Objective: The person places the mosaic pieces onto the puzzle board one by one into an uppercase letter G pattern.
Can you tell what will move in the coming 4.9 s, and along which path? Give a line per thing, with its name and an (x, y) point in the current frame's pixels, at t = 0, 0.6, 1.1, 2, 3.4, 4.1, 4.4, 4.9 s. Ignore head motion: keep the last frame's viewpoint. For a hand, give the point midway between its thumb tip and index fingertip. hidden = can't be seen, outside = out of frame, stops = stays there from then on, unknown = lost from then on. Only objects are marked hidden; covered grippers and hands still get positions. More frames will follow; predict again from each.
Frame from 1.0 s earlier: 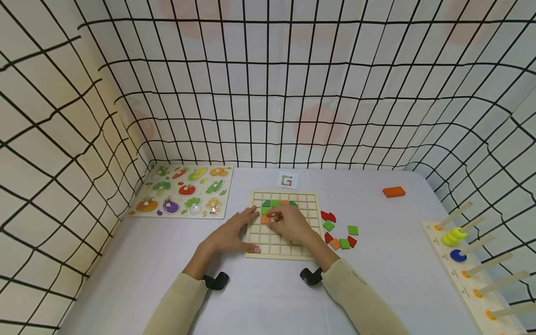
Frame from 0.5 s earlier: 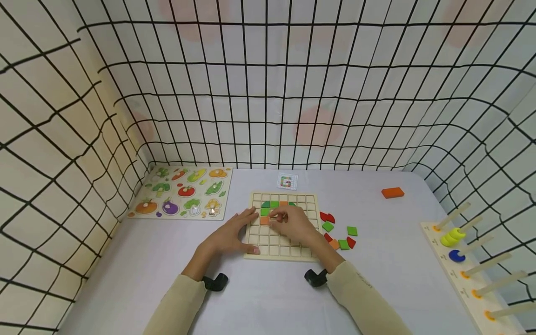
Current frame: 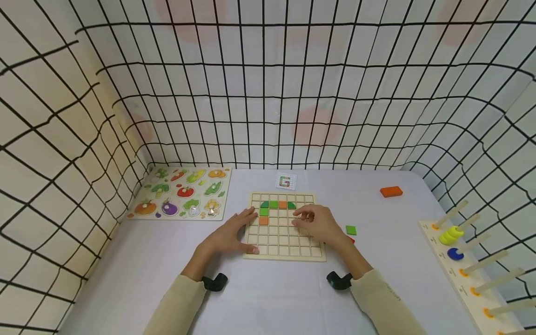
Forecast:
green square tile: (351, 230) (351, 230) (351, 230) (350, 228) (289, 224) (268, 229) stops
right hand: (296, 218) (336, 222) (354, 227) (357, 228) (295, 226) (274, 230) (270, 230) (269, 229)

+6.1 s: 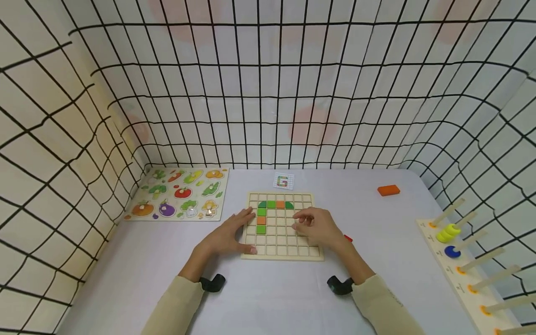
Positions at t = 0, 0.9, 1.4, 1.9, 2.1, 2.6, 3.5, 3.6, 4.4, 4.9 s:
red quarter-circle tile: (348, 238) (348, 238) (347, 240) (346, 238) (346, 237) (346, 229) (312, 222) (307, 223) (270, 234) (262, 237)
right hand: (297, 222) (346, 227) (353, 238) (352, 236) (353, 238) (351, 231) (319, 225) (313, 226) (275, 236) (268, 239)

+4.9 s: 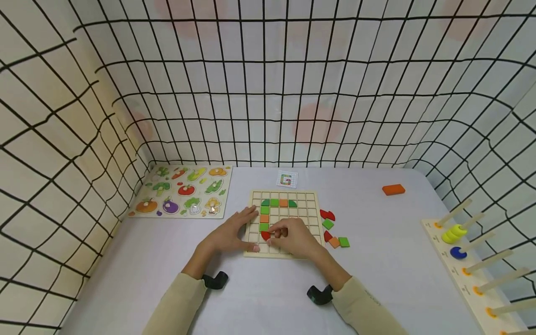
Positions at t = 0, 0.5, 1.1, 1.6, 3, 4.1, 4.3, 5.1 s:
green square tile: (344, 242) (344, 242) (344, 242) (344, 242) (344, 242) (336, 232) (327, 228) (287, 234)
right hand: (271, 237) (270, 237) (271, 237) (292, 229) (349, 241) (343, 234) (334, 233) (293, 236)

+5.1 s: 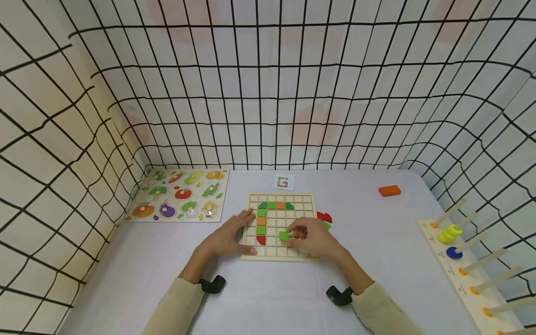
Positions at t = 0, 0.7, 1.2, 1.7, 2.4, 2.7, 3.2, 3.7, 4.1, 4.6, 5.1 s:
green square tile: (284, 236) (272, 239) stops
orange square tile: (331, 245) (331, 245) (331, 245) (331, 245) (331, 245) (331, 245) (332, 245) (331, 244) (331, 238) (323, 231) (309, 231)
right hand: (290, 238) (279, 241) (278, 241) (284, 236) (322, 233) (331, 238) (335, 243) (337, 244) (337, 240) (329, 234) (314, 234)

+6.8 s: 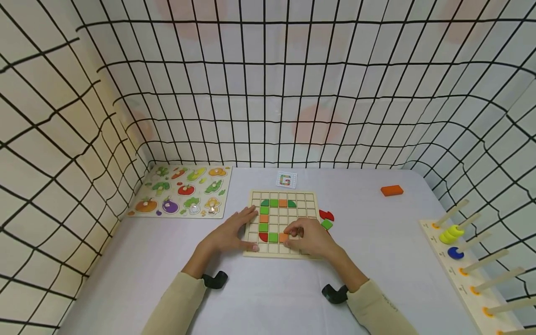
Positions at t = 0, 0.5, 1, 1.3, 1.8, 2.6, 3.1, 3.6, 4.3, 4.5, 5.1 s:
red quarter-circle tile: (330, 216) (330, 216) (330, 216) (330, 216) (329, 216) (331, 221) (334, 221) (334, 221) (321, 226) (316, 227) (301, 233)
right hand: (288, 239) (296, 231) (313, 226) (324, 222) (334, 215) (337, 221) (338, 223) (337, 222) (324, 228) (318, 230) (303, 235)

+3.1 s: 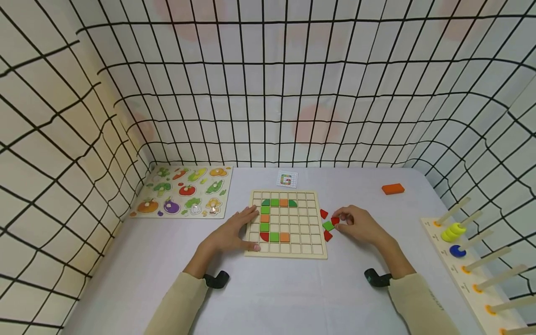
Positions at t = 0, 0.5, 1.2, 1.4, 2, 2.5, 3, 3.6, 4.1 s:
red quarter-circle tile: (335, 221) (335, 220) (322, 225) (316, 226) (301, 232) (296, 236) stops
right hand: (339, 222) (338, 221) (324, 227) (319, 229) (303, 234) (298, 238) (297, 238) (305, 229) (331, 224)

